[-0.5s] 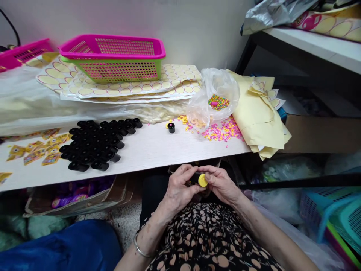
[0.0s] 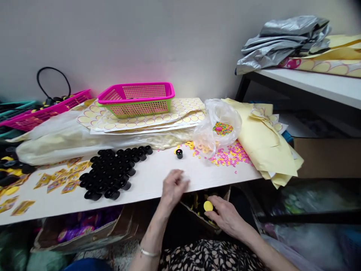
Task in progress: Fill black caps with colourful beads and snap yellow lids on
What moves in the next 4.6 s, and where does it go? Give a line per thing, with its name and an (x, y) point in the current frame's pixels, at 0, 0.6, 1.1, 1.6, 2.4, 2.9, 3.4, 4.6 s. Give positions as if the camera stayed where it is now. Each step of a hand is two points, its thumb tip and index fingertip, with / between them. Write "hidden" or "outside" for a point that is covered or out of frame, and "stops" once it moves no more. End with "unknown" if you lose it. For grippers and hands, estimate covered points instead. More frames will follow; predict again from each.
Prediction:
black cap with beads: (179, 154) (187, 161) (188, 168) (189, 170) (189, 172) (190, 169) (189, 167) (188, 171)
yellow ring lid with tab: (176, 151) (176, 151) (177, 152) (186, 154) (192, 171) (191, 167) stops
left hand: (188, 180)/(186, 173) (192, 164)/(187, 159) (190, 172)/(190, 168) (193, 173)/(192, 169) (188, 166)/(192, 168) (191, 163)/(193, 168) (190, 163)/(192, 168) (188, 169)/(191, 170)
right hand: (207, 212)/(206, 206) (218, 203)/(217, 204) (184, 153)/(177, 154) (188, 156)/(186, 154) (193, 169)/(193, 172) (195, 163)/(193, 171) (190, 162)/(192, 168) (186, 168)/(191, 170)

